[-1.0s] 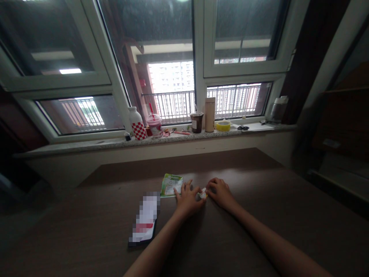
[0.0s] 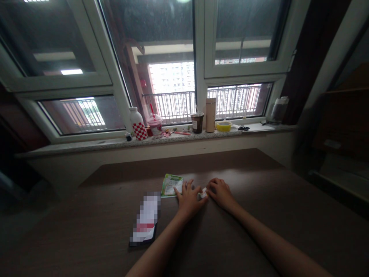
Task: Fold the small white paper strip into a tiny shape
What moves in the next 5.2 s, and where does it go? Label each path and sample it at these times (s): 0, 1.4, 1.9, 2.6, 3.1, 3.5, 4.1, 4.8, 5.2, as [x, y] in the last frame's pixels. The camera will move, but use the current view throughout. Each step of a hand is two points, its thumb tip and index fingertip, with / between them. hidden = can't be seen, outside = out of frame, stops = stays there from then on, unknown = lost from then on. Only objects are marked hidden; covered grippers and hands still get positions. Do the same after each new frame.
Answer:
right hand: [207, 191]/[207, 190] [206, 189]/[207, 188] [207, 190]/[206, 189] [206, 190]/[206, 189] [206, 189]/[208, 187] [208, 188]/[208, 187] [208, 192]/[208, 189] [208, 197]/[207, 189] [208, 200]/[207, 189]

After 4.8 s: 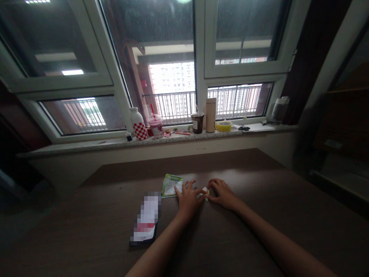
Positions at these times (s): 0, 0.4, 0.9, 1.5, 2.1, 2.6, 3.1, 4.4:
right hand: [208, 197]/[208, 189] [208, 200]/[208, 189] [208, 196]/[208, 189] [208, 195]/[208, 189] [209, 190]/[209, 189] stops

